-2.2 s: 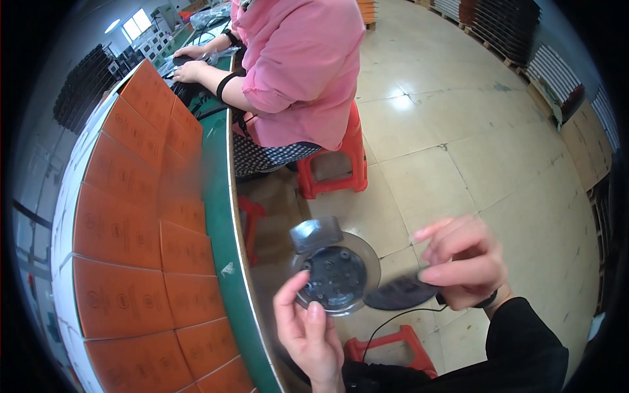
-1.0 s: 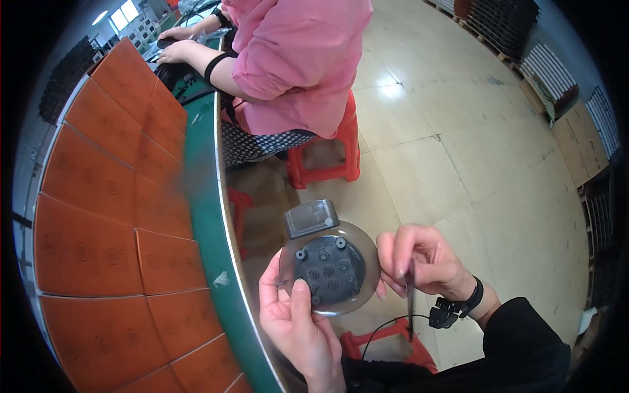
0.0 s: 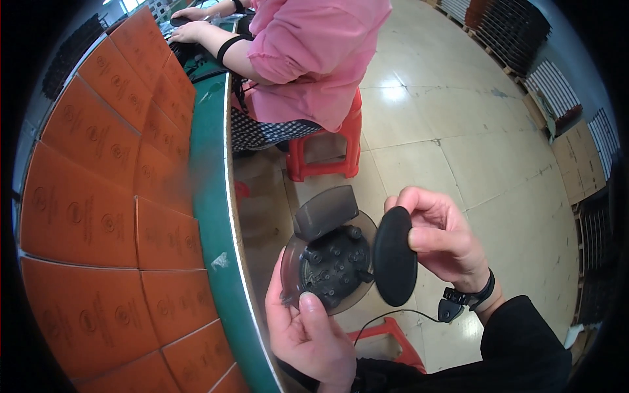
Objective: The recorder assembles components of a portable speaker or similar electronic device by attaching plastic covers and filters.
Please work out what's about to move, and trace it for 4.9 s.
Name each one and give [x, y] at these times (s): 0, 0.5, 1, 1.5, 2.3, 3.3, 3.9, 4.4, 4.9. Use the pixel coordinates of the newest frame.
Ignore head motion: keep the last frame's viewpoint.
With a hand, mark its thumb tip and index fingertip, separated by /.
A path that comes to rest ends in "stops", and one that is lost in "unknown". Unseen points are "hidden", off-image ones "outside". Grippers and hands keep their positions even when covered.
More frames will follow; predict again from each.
round black rubber pad: [395, 255] [530, 328] outside outside outside hidden hidden hidden hidden
smoky translucent plastic cover: [330, 259] outside outside outside outside hidden hidden hidden hidden
left hand: [308, 293]/[274, 256] outside outside outside outside unknown
right hand: [412, 238]/[396, 219] [522, 306]/[523, 313] outside outside outside unknown

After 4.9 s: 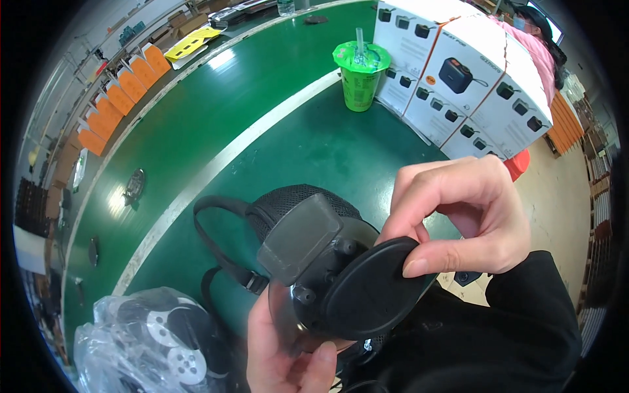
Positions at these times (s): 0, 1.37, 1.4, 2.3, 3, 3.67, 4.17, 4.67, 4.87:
round black rubber pad: [375, 289] [396, 334] [399, 336] hidden [351, 295] [386, 69] [351, 85] [332, 133] [338, 132]
smoky translucent plastic cover: [316, 277] [344, 294] [346, 295] [397, 316] [340, 276] [351, 253] [364, 204] [380, 237] [392, 237]
smoky translucent plastic cover: [135, 186] [135, 186] [135, 186] [135, 186] [135, 186] [135, 186] [193, 113] [188, 101] [184, 82]
left hand: [341, 334]/[277, 261] [336, 347]/[295, 286] [338, 347]/[295, 288] [333, 363]/[306, 310] [338, 316]/[314, 262] [334, 288]/[318, 237] [239, 135]/[212, 108] [175, 105]/[182, 106] [149, 97]/[174, 93]
right hand: [413, 279]/[398, 244] [412, 299]/[412, 300] [412, 300]/[413, 306] [402, 315]/[421, 315] [379, 272]/[370, 263] [414, 246]/[399, 98] [384, 190]/[373, 107] [394, 225]/[358, 144] [403, 223]/[362, 138]

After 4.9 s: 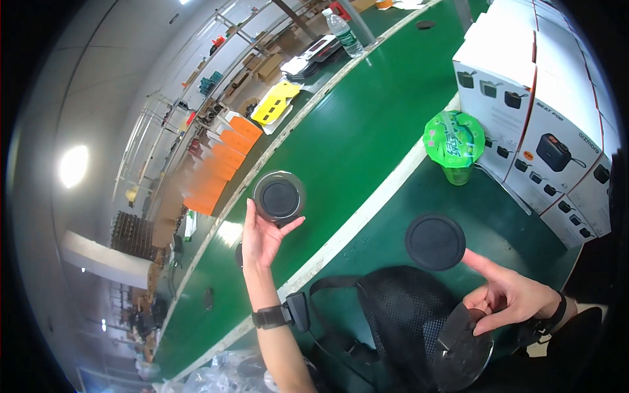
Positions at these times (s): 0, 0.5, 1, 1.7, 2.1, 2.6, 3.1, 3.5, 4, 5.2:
round black rubber pad: [434, 243] hidden hidden [403, 294] [424, 286] [436, 282] [440, 266] [438, 255] [453, 261] [534, 276]
smoky translucent plastic cover: [462, 349] [450, 342] [450, 349] [449, 359] [464, 358] [480, 360] [483, 352] [476, 339] [491, 345] [393, 238]
smoky translucent plastic cover: [279, 196] [318, 180] [322, 189] [309, 187] [309, 187] [309, 187] [309, 187] [346, 146] [358, 243] [478, 269]
smoky translucent plastic cover: [240, 254] [240, 254] [240, 254] [248, 238] [254, 226] [268, 209] [279, 214] [342, 186] stops
left hand: [248, 198]/[273, 187] [310, 191]/[306, 187] [310, 201]/[308, 200] [274, 206]/[260, 201] [256, 225]/[252, 220] [262, 207]/[266, 199] [300, 214]/[268, 202] [334, 156]/[321, 158] [314, 228]/[334, 219] [356, 247]/[355, 255]
right hand: [477, 333]/[457, 248] [463, 343]/[438, 278] [455, 353]/[423, 294] [467, 347]/[436, 290] [475, 346]/[445, 289] [487, 350]/[456, 290] [491, 342]/[460, 277] [486, 334]/[459, 261] [499, 335]/[476, 262] [527, 294]/[521, 284]

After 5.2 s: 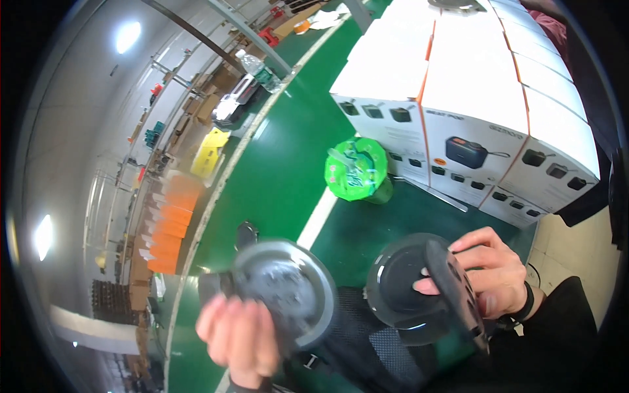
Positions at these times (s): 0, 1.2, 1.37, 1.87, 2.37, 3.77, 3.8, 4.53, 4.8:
round black rubber pad: [457, 293] [387, 255] [328, 272] [317, 333] [358, 353] [359, 344] [361, 344] outside outside
smoky translucent plastic cover: [280, 295] [282, 237] stops
smoky translucent plastic cover: [408, 287] [382, 379] [355, 392] outside outside outside outside [390, 373] [403, 360]
left hand: [263, 302]/[262, 309] [356, 383]/[353, 353] outside/[338, 391] outside outside outside outside outside outside
right hand: [451, 313]/[442, 303] [419, 362]/[407, 326] [399, 389]/[375, 273] outside/[369, 336] outside outside/[422, 334] outside/[430, 333] outside outside

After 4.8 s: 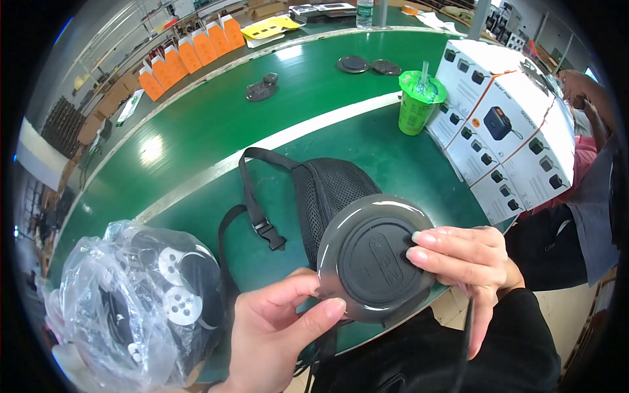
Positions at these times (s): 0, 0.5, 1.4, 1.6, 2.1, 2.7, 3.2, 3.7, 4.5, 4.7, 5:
round black rubber pad: [466, 344] [370, 335] [454, 285] [430, 280] [414, 253] [402, 245] [379, 255] [357, 255] [362, 262] [385, 258] [478, 127]
smoky translucent plastic cover: [377, 258] [372, 259] [341, 255] [338, 260] [341, 255] [336, 253] [335, 250] [334, 244] [336, 250] [333, 256] [355, 286]
left hand: [335, 295]/[343, 283] [336, 286]/[340, 276] [308, 294]/[304, 276] [306, 298]/[303, 283] [308, 295]/[305, 280] [294, 292]/[299, 282] [298, 301]/[298, 279] [310, 297]/[309, 278] [313, 305]/[312, 284] [313, 309]/[309, 287] [321, 320]/[313, 306]
right hand: [441, 300]/[483, 352] [422, 292]/[398, 320] [453, 308]/[476, 266] [415, 306]/[448, 246] [400, 278]/[443, 222] [391, 265]/[434, 213] [365, 277]/[409, 226] [350, 275]/[385, 231] [353, 282]/[389, 235] [379, 278]/[404, 213] [405, 295]/[462, 129]

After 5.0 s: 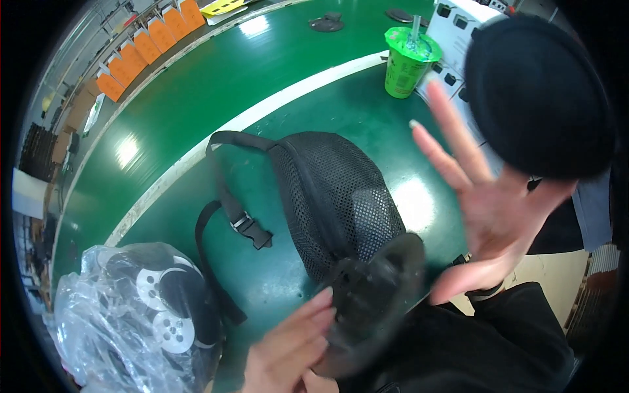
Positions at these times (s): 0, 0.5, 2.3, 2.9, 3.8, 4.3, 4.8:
round black rubber pad: [539, 98] [443, 224] [354, 136] [358, 129] [364, 133] [377, 120] [384, 118]
smoky translucent plastic cover: [369, 305] [324, 271] [258, 28] [241, 55] [241, 38] stops
left hand: [333, 356]/[319, 337] [284, 330]/[291, 311] [209, 76]/[213, 81] [207, 95]/[210, 97] [217, 92]/[221, 86] [247, 63]/[232, 78] [122, 140]/[108, 136]
right hand: [430, 306]/[537, 102] [464, 244]/[467, 175] [400, 159]/[392, 132] [403, 165]/[396, 139] [402, 178]/[390, 132] [410, 147]/[402, 123] [429, 141]/[406, 113]

